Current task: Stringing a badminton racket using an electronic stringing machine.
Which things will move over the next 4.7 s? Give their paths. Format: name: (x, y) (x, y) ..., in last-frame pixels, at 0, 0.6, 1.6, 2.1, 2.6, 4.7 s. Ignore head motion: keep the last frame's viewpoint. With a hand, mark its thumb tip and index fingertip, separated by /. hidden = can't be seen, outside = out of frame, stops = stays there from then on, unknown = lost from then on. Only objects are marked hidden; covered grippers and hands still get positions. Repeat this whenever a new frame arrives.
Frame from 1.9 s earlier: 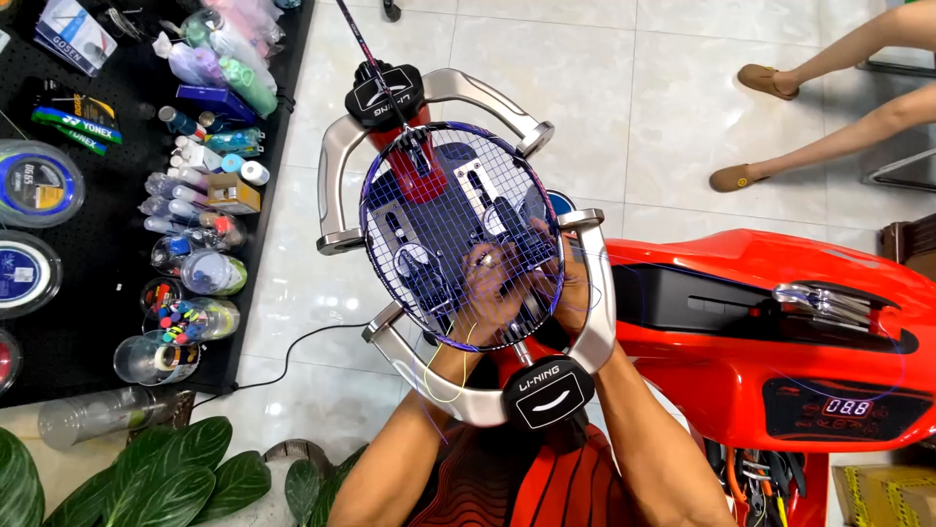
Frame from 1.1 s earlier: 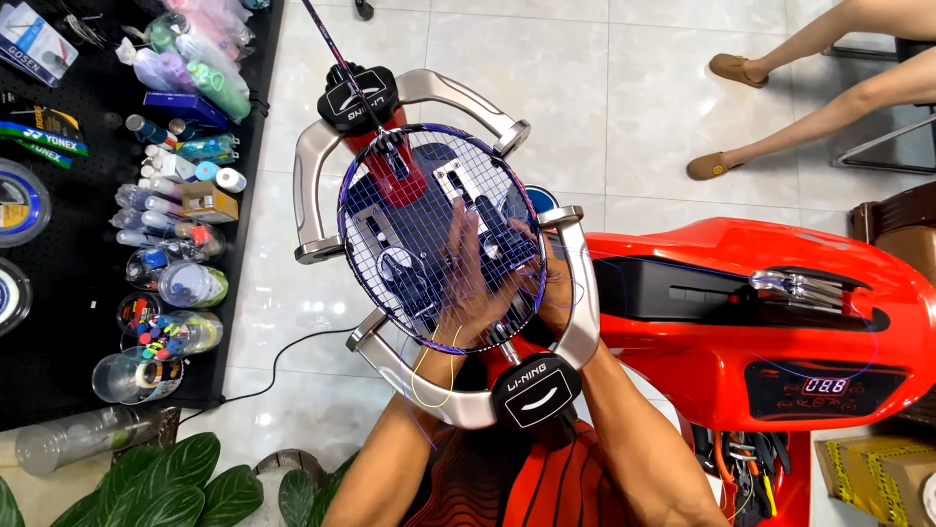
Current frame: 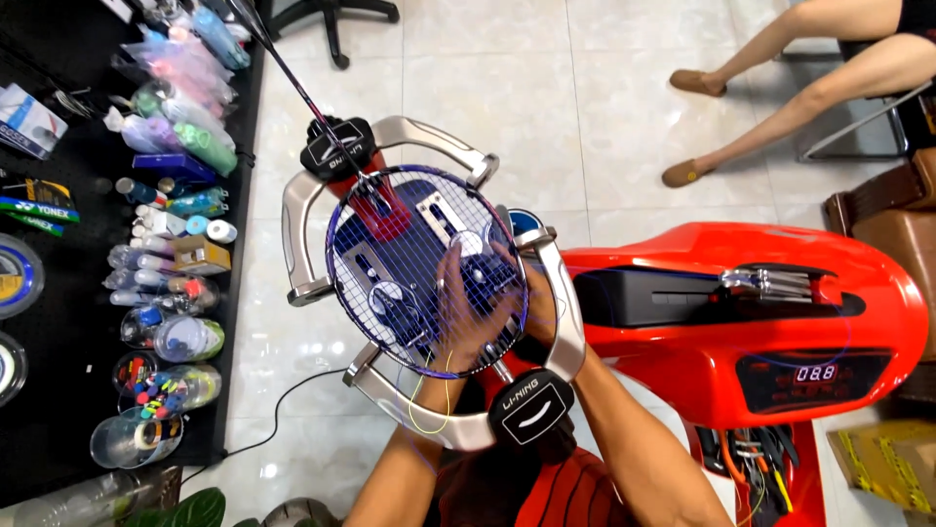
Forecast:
purple badminton racket: (427, 271) (404, 273) (432, 286) (432, 286) (432, 286) (436, 301)
silver-armed racket mounting turntable: (430, 278) (409, 280) (434, 296) (434, 296) (434, 296) (438, 312)
blue racket string: (538, 293) (632, 373) (606, 325) (633, 335) (421, 413) hidden
left hand: (516, 293)/(461, 245) (500, 309)/(454, 257) (375, 433)/(361, 401) (412, 455)/(426, 427) (400, 458)/(404, 447) unknown
right hand: (518, 277)/(493, 248) (655, 386)/(645, 390) (856, 309)/(836, 296) (925, 337)/(912, 320) (791, 427)/(804, 405) (451, 421)/(487, 384)

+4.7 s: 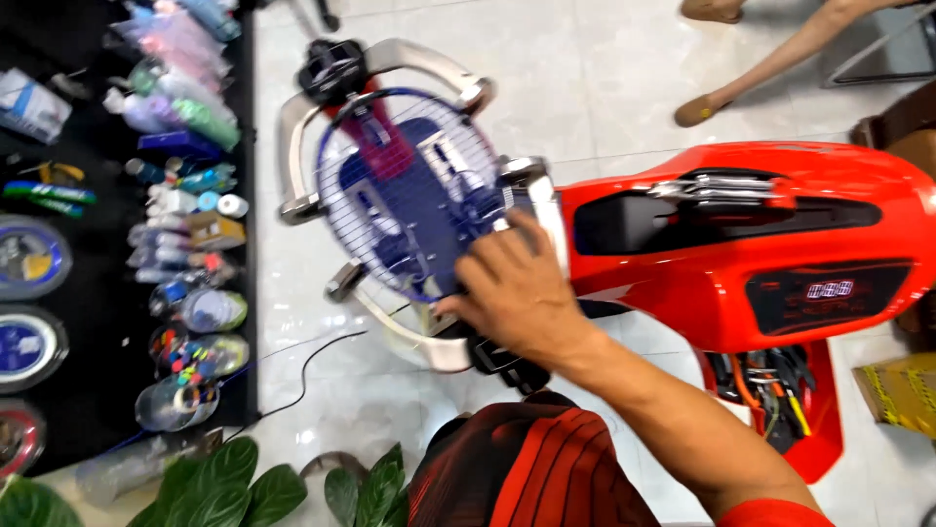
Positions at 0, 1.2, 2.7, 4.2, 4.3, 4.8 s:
blue racket string: hidden (353, 281) hidden (344, 321) stops
right hand: (427, 303)/(462, 268) (414, 309)/(443, 270) (415, 307)/(442, 259) (510, 243)/(508, 226) (508, 243)/(507, 229) (464, 277)/(471, 252)

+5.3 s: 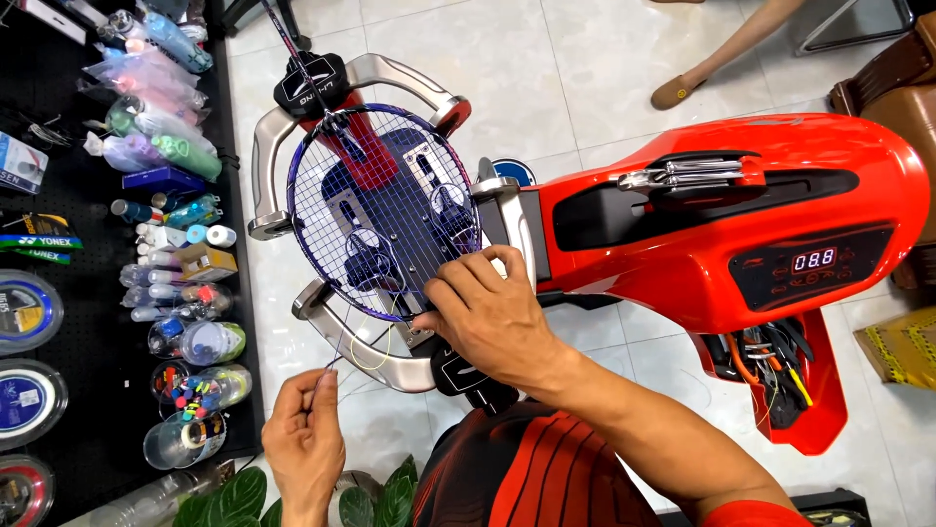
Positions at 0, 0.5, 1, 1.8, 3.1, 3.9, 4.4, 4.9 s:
purple badminton racket: (385, 212) (389, 216) (381, 218) (367, 228) (367, 238) stops
silver-armed racket mounting turntable: (392, 224) (395, 229) (386, 231) (369, 240) (372, 251) stops
blue racket string: (336, 360) (383, 393) (399, 388) (403, 381) (352, 364) (357, 368) (351, 390) (378, 380)
short yellow string piece: (370, 351) (370, 351) (370, 351) (370, 351) (424, 346) (751, 368) (765, 398) (765, 398)
left hand: (332, 384)/(335, 378) (381, 415)/(381, 402) (401, 414)/(403, 405) (399, 407)/(401, 400) (331, 389)/(349, 372) (323, 386)/(328, 366) (347, 406)/(339, 395) (379, 392)/(379, 388)
right hand: (412, 313)/(430, 288) (418, 327)/(417, 270) (409, 345)/(400, 273) (434, 340)/(416, 316) (429, 343)/(439, 349) (771, 356)/(772, 365) (570, 381)/(559, 373) (488, 324)/(479, 304)

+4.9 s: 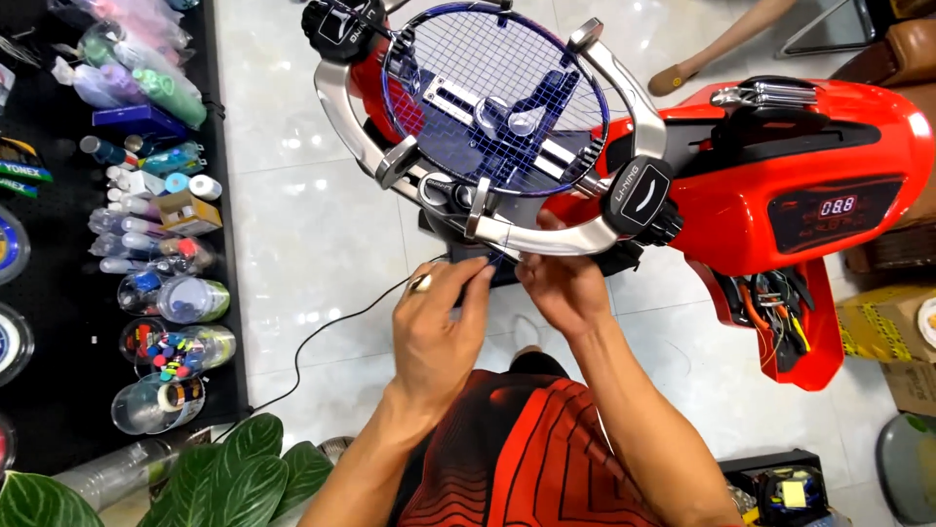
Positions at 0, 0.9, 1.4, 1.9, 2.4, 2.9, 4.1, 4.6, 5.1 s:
blue racket string: (490, 255) (502, 204) (503, 206) (500, 207) (498, 201) (497, 202) (496, 200) (496, 196) (503, 193)
left hand: (488, 269)/(492, 261) (521, 211)/(519, 222) (521, 215)/(518, 227) (523, 211)/(519, 220) (517, 201)/(516, 207) (513, 196)/(511, 202) (518, 188)/(508, 187) (515, 187)/(507, 189) (530, 183)/(512, 182)
right hand: (556, 239)/(547, 220) (545, 217)/(527, 182) (539, 221)/(524, 189) (537, 227)/(523, 195) (531, 228)/(516, 200) (517, 231)/(506, 204) (513, 238)/(508, 214) (526, 234)/(511, 209) (527, 232)/(516, 207)

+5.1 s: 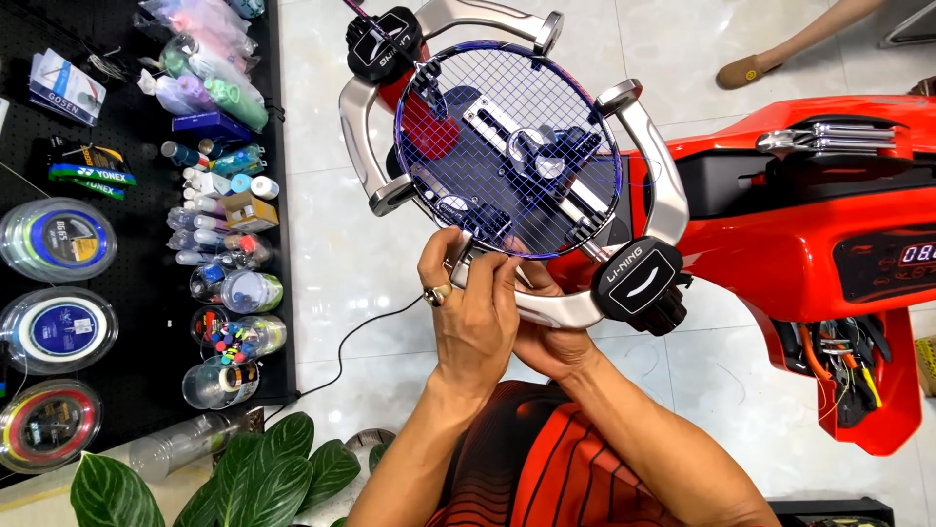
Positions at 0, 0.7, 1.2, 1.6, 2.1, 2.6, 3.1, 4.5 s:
blue racket string: (502, 256) (502, 269) (501, 270) (504, 269) (514, 261) (499, 278) (500, 285) (514, 281)
left hand: (523, 258)/(506, 254) (515, 245)/(517, 240) (634, 104)/(637, 111) (622, 90)/(627, 65) (553, 139)/(557, 139) (500, 233)/(503, 236) (512, 235)/(502, 240) (538, 255)/(533, 224)
right hand: (529, 291)/(520, 262) (514, 283)/(515, 268) (521, 295)/(511, 261) (520, 288)/(507, 254) (522, 287)/(507, 243) (517, 278)/(514, 266) (515, 280)/(513, 270) (539, 276)/(542, 230)

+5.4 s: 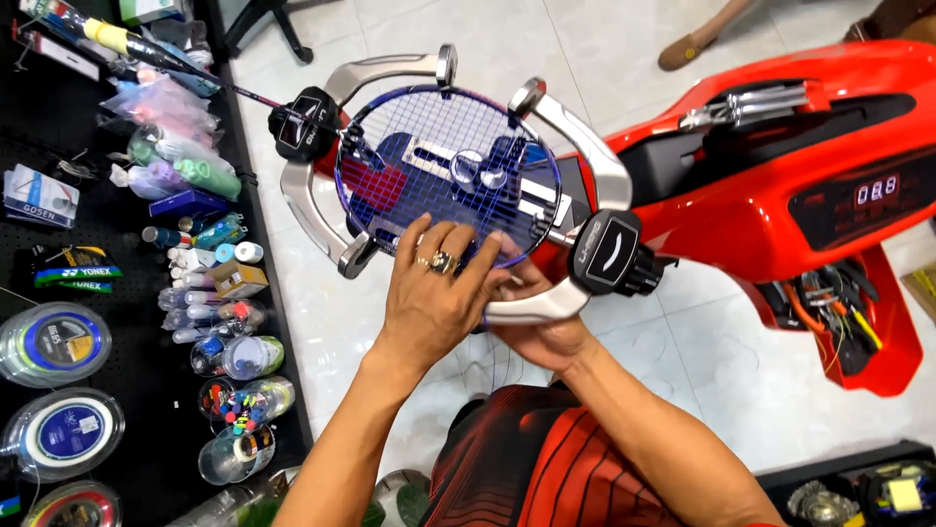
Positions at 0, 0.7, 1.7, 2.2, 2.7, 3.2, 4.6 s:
blue racket string: (491, 285) (493, 295) (492, 273) (482, 291) (476, 287) (474, 286) (518, 249)
left hand: (509, 268)/(498, 236) (517, 273)/(496, 222) (521, 252)/(504, 210) (519, 263)/(507, 203) (520, 256)/(512, 203) (518, 257)/(517, 197) (512, 265)/(515, 230)
right hand: (508, 296)/(500, 236) (500, 296)/(499, 235) (487, 286)/(500, 226) (487, 286)/(499, 217) (476, 300)/(495, 232) (472, 315)/(477, 262) (590, 238)/(533, 219)

